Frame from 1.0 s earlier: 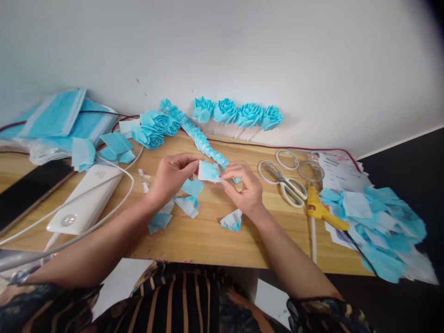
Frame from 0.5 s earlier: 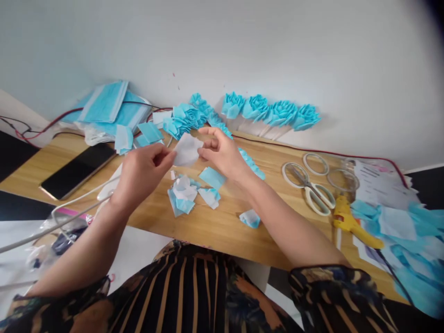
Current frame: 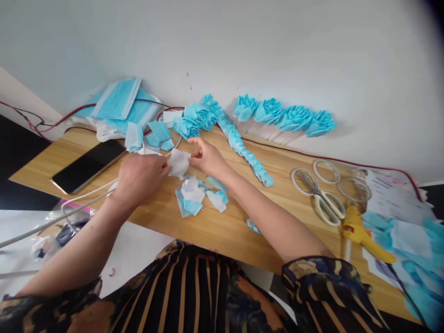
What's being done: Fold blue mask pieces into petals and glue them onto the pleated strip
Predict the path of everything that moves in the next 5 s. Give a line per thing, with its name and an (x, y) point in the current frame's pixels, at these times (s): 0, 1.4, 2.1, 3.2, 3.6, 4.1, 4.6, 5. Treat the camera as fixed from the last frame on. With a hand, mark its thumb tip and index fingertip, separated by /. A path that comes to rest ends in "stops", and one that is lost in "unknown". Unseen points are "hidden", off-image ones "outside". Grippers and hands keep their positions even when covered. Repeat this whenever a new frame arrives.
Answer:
small white-and-blue mask piece: (179, 164) (184, 172) (181, 173) (177, 165) stops
rectangular blue mask piece with white backing: (192, 190) (192, 190) (192, 190) (192, 190) (192, 190) (192, 190) (195, 193) (220, 183)
bunch of blue mask scraps: (189, 203) (189, 203) (189, 203) (189, 203) (189, 203) (189, 203) (190, 204) (223, 193)
folded blue-and-white petal: (253, 226) (253, 226) (253, 226) (253, 226) (253, 226) (260, 220) (262, 205) (261, 205)
left hand: (167, 166)/(160, 174) (181, 168)/(182, 170) (180, 166)/(180, 168) (178, 158)/(177, 156) (180, 157)/(181, 149) (187, 166)/(190, 159) (197, 179)/(196, 180) (219, 174)/(218, 172)
right hand: (191, 161)/(186, 142) (226, 186)/(217, 173) (261, 252)/(247, 245) (276, 265)/(264, 255) (283, 235)/(279, 221) (268, 218)/(265, 202) (266, 199)/(261, 187) (219, 203)/(223, 185)

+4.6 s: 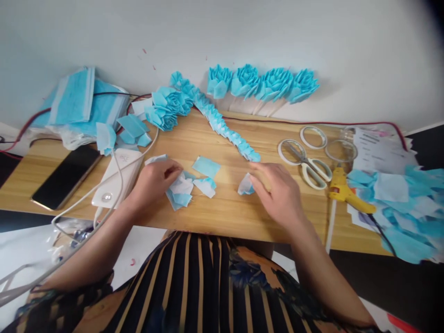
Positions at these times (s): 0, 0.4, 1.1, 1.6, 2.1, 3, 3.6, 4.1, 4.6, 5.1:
rectangular blue mask piece with white backing: (182, 185) (202, 171) (237, 146) (230, 157) (235, 158) (230, 163) (238, 154) (239, 153) (239, 155) (269, 143)
bunch of blue mask scraps: (179, 196) (207, 180) (223, 172) (218, 170) (223, 175) (223, 179) (225, 176) (225, 175) (225, 176) (227, 179)
left hand: (181, 170)/(181, 172) (200, 163)/(200, 160) (234, 166)/(226, 141) (218, 160)/(214, 139) (227, 171)/(227, 148) (224, 168)/(222, 170) (220, 166)/(220, 150) (224, 160)/(224, 167) (224, 169)/(222, 173) (226, 166)/(223, 176)
right hand: (250, 178)/(244, 168) (205, 191)/(205, 172) (236, 158)/(239, 143) (242, 154)/(243, 144) (232, 164)/(238, 143) (224, 173)/(230, 146) (240, 159)/(244, 142) (242, 157)/(247, 141) (241, 158)/(246, 143) (278, 143)/(273, 134)

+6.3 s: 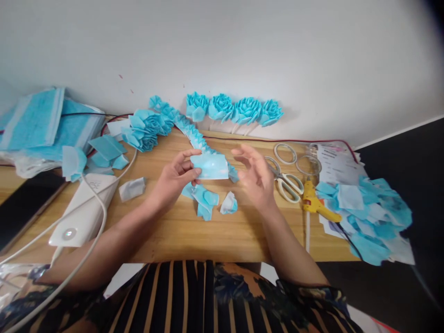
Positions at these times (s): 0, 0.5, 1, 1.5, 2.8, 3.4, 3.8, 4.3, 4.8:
rectangular blue mask piece with white backing: (210, 166) (218, 181) (211, 177) (209, 174) (219, 190) (212, 174) (215, 187) (220, 180) (213, 176)
left hand: (202, 170)/(200, 154) (193, 158)/(200, 155) (208, 173)/(205, 180) (204, 168)/(202, 184) (210, 180)/(202, 198) (205, 166)/(209, 179) (212, 178)/(198, 197) (212, 180)/(208, 194) (211, 181)/(210, 192)
right hand: (236, 172)/(240, 148) (226, 180)/(227, 181) (228, 173)/(225, 171) (219, 183)/(217, 181) (230, 174)/(227, 165) (235, 180)/(228, 173) (228, 180)/(220, 170) (231, 174)/(231, 170) (215, 183)/(214, 182)

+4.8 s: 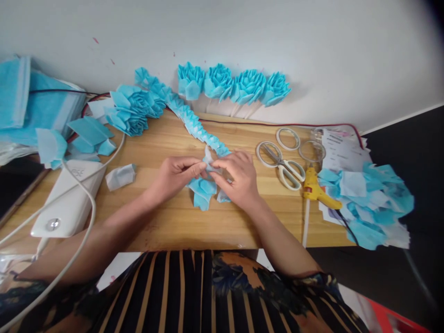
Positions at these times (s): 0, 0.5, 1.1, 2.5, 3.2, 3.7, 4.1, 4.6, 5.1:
rectangular blue mask piece with white backing: (209, 162) (218, 165) (219, 168) (214, 167) (211, 169) (215, 167) (210, 171) (204, 165) (212, 170)
left hand: (207, 167)/(206, 179) (207, 165)/(202, 176) (204, 162)/(199, 179) (200, 158)/(195, 164) (207, 167)/(205, 143) (205, 157)/(205, 142) (205, 161)/(203, 170) (203, 159)/(198, 168) (204, 155)/(203, 170)
right hand: (211, 170)/(211, 168) (227, 156)/(225, 162) (221, 159)/(219, 153) (224, 160)/(227, 148) (220, 162)/(223, 150) (224, 158)/(227, 148) (222, 159)/(221, 160) (236, 164)/(222, 162) (221, 161)/(223, 171)

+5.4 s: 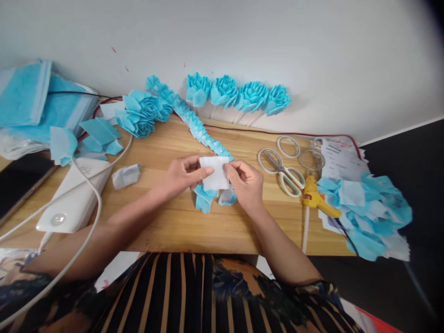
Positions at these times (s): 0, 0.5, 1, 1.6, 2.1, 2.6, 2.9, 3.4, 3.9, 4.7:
rectangular blue mask piece with white backing: (214, 172) (216, 171) (215, 172) (220, 170) (218, 171) (216, 176) (219, 172) (213, 176) (215, 182) (203, 159)
left hand: (217, 168)/(206, 175) (207, 160)/(200, 174) (216, 177)/(211, 175) (214, 175)/(203, 182) (220, 174)/(216, 167) (213, 171)/(205, 175) (207, 157)/(209, 162) (218, 183)/(212, 182) (216, 171)/(217, 173) (204, 154)/(202, 163)
right hand: (225, 166)/(224, 174) (228, 163)/(225, 168) (226, 165)/(223, 171) (232, 161)/(229, 168) (230, 164)/(226, 168) (225, 167)/(220, 169) (231, 164)/(226, 167) (225, 168)/(220, 171) (223, 170)/(216, 172) (225, 172)/(219, 163)

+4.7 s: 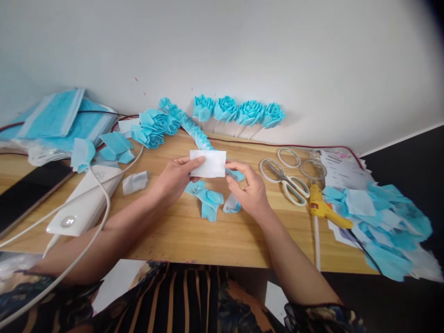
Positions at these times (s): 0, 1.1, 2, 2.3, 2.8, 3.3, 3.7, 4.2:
rectangular blue mask piece with white backing: (208, 164) (217, 163) (217, 165) (222, 171) (225, 165) (216, 162) (220, 164) (217, 161)
left hand: (209, 158)/(207, 168) (221, 179)/(217, 170) (214, 176)/(215, 170) (216, 180)/(218, 167) (221, 177)/(214, 185) (211, 168)/(207, 178) (216, 171)/(208, 184) (215, 169)/(214, 177)
right hand: (229, 177)/(223, 168) (227, 173)/(228, 174) (228, 171)/(230, 148) (220, 179)/(223, 154) (222, 176)/(226, 153) (226, 172)/(227, 153) (218, 179)/(224, 154) (230, 175)/(230, 165)

